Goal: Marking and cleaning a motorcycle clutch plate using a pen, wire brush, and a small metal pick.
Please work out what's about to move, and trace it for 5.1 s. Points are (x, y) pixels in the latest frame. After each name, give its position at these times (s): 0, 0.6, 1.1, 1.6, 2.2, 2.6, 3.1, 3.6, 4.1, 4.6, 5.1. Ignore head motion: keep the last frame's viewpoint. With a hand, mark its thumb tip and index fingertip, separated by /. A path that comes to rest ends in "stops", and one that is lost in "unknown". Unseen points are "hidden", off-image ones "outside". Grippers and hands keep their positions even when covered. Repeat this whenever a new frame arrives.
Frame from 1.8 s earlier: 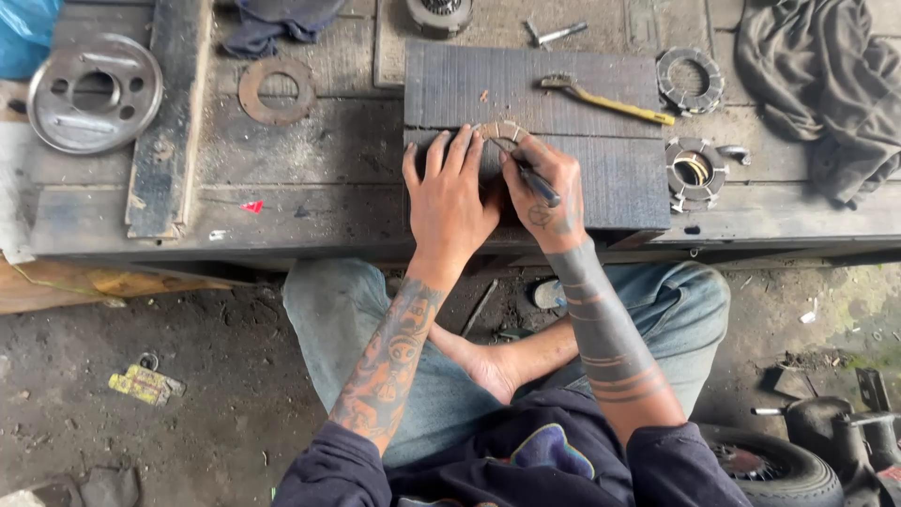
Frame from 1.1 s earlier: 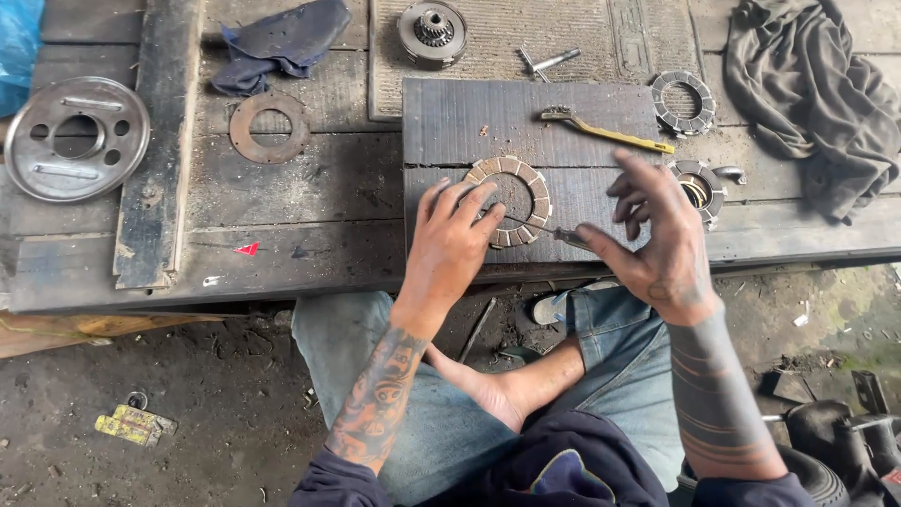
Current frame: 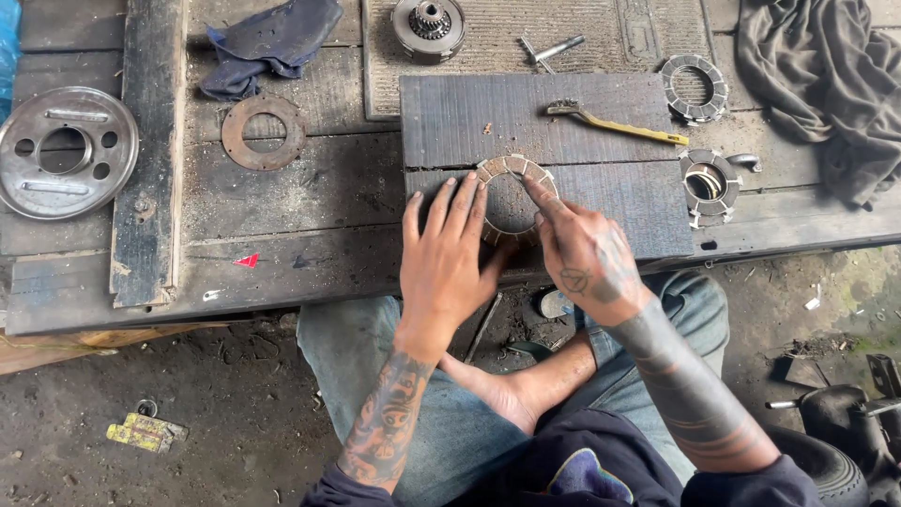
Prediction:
metal pick with black handle: (542, 203) (533, 206) (528, 202) (530, 198) (522, 188) (523, 191) (522, 192) (528, 195) (551, 178) (563, 185) (560, 187)
left hand: (513, 246)/(484, 187) (517, 253)/(486, 186) (520, 259)/(490, 177) (521, 257)/(497, 175) (516, 259)/(496, 177) (517, 259)/(496, 177) (519, 255)/(495, 177) (522, 254)/(496, 177) (524, 259)/(503, 182) (515, 225)/(481, 161) (516, 221)/(503, 177)
right hand: (542, 220)/(525, 180) (544, 227)/(519, 193) (549, 227)/(524, 189) (548, 220)/(522, 195) (542, 210)/(517, 182) (540, 208)/(518, 185) (539, 212)/(516, 183) (545, 214)/(521, 189) (558, 191)/(539, 159) (567, 191)/(551, 163) (562, 193)/(549, 165)

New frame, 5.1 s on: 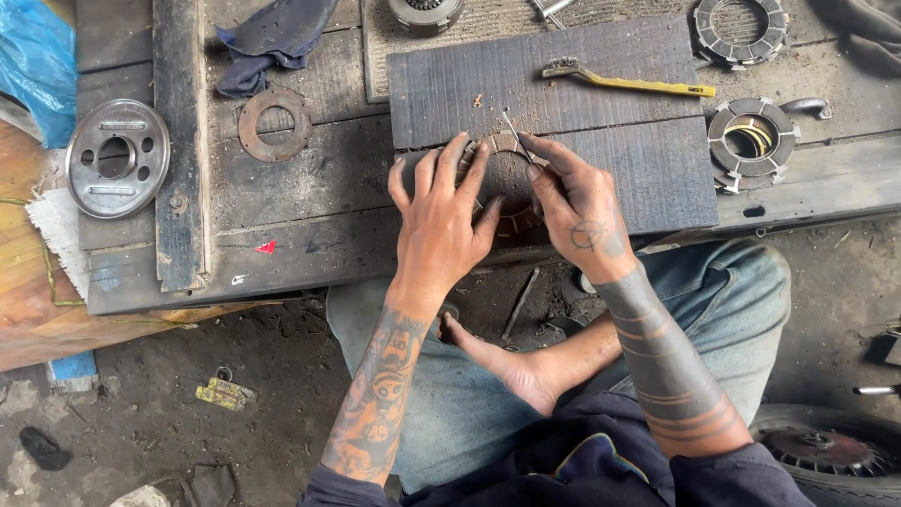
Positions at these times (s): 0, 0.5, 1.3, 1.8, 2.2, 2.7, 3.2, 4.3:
metal pick with black handle: (532, 162) (511, 174) (507, 176) (507, 176) (507, 173) (505, 169) (511, 176) (501, 165)
left hand: (499, 199)/(484, 152) (487, 191)/(476, 153) (484, 188)/(475, 152) (485, 188)/(476, 152) (486, 189)/(475, 149) (486, 201)/(475, 151) (486, 189)/(474, 148) (483, 197)/(474, 151)
right hand: (535, 168)/(523, 138) (525, 193)/(504, 161) (518, 194)/(501, 169) (519, 193)/(499, 171) (521, 193)/(501, 167) (520, 194)/(502, 165) (527, 198)/(504, 165) (511, 179)/(491, 151)

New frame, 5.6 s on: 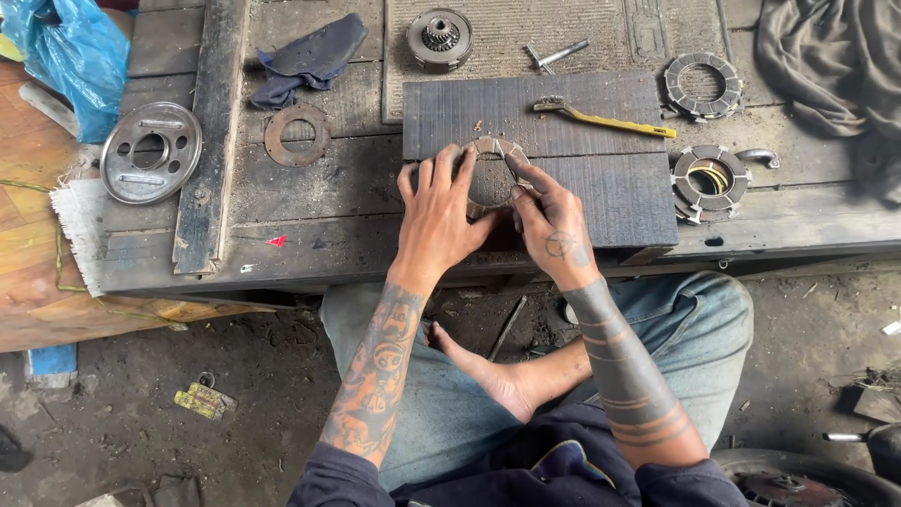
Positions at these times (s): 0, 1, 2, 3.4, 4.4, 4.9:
brown segmented clutch plate: (493, 179) (497, 188) (500, 186) (510, 180) stops
metal pick with black handle: (518, 182) (502, 193) (500, 185) (516, 183) (509, 180) (505, 173)
left hand: (496, 217)/(471, 153) (499, 239)/(469, 162) (496, 235)/(473, 163) (510, 229)/(486, 168) (509, 230)/(482, 165) (506, 235)/(485, 165)
right hand: (520, 192)/(509, 160) (514, 201)/(495, 181) (507, 192)/(497, 170) (525, 193)/(509, 169) (521, 187)/(507, 162) (517, 185)/(501, 161)

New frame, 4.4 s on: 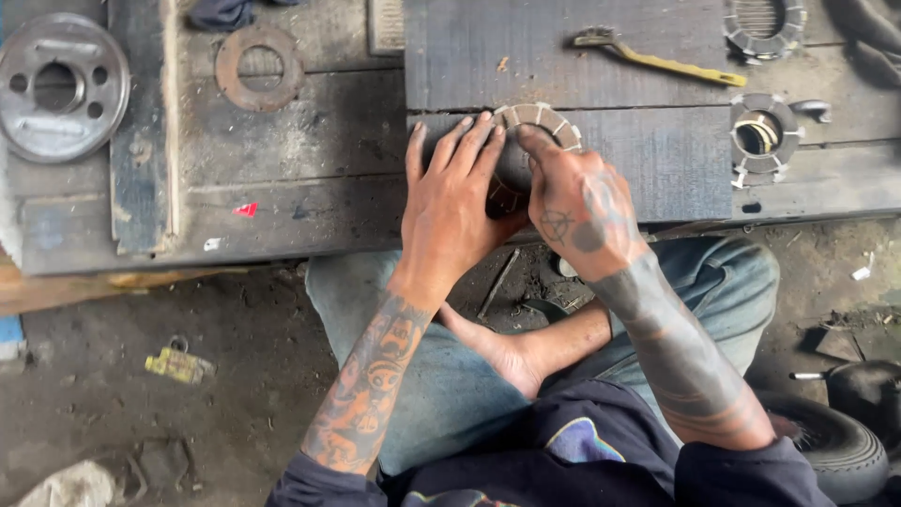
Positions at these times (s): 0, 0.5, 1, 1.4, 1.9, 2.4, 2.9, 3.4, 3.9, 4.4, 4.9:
metal pick with black handle: (532, 152) (532, 145) (555, 149) (542, 167) (533, 157) (526, 151) (542, 155) (563, 144) (558, 143) (536, 166) (535, 163)
left hand: (527, 212)/(499, 132) (523, 217)/(502, 132) (530, 213)/(508, 120) (508, 218)/(497, 135) (513, 213)/(496, 134) (510, 214)/(496, 134) (508, 219)/(509, 132) (537, 207)/(498, 111) (523, 211)/(526, 135) (526, 214)/(493, 131) (515, 219)/(499, 135)
right hand: (548, 162)/(529, 130) (547, 162)/(525, 129) (554, 159)/(540, 126) (552, 179)/(535, 149) (545, 166)/(525, 141) (538, 161)/(525, 128) (542, 168)/(527, 131) (559, 154)/(549, 118) (562, 155)/(549, 117) (546, 178)/(532, 155) (542, 172)/(530, 143)

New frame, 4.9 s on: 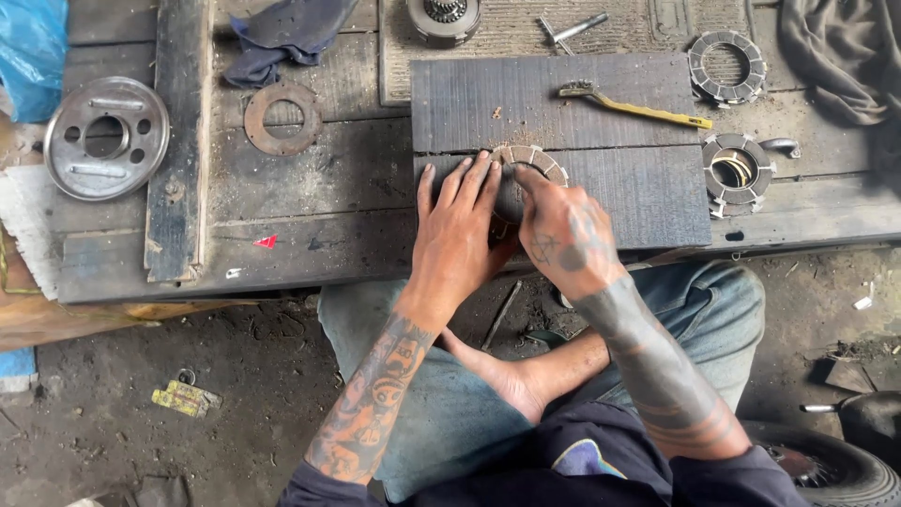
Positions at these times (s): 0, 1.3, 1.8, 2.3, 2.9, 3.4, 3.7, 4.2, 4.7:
metal pick with black handle: (528, 189) (516, 175) (541, 184) (557, 181) (567, 179) (564, 182) (570, 188) (542, 200) (544, 194)
left hand: (514, 241)/(496, 165) (510, 242)/(493, 168) (516, 236)/(492, 159) (527, 235)/(490, 153) (529, 240)/(498, 172) (518, 246)/(515, 224) (539, 264)/(539, 231) (523, 232)/(502, 169) (524, 234)/(503, 169)
right hand: (535, 196)/(524, 172) (528, 189)/(513, 159) (550, 197)/(535, 178) (562, 189)/(547, 165) (571, 185)/(559, 163) (566, 189)/(552, 168) (567, 199)/(558, 161) (555, 208)/(534, 186) (556, 201)/(537, 178)

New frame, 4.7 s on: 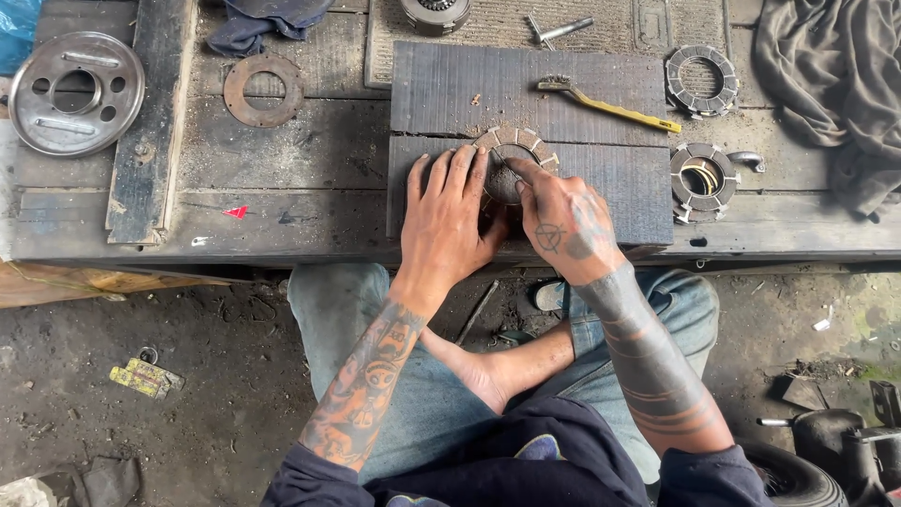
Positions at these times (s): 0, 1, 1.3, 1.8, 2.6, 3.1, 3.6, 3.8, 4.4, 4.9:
metal pick with black handle: (520, 177) (519, 177) (521, 174) (513, 166) (518, 177) (520, 179) (519, 175) (512, 171) (526, 155) (542, 161)
right hand: (531, 185)/(514, 162) (523, 183)/(510, 169) (526, 171)/(511, 159) (518, 169)/(507, 153) (528, 184)/(513, 160) (533, 187)/(512, 170) (529, 178)/(513, 163) (521, 179)/(506, 155) (524, 161)/(512, 141) (549, 170)/(536, 141)

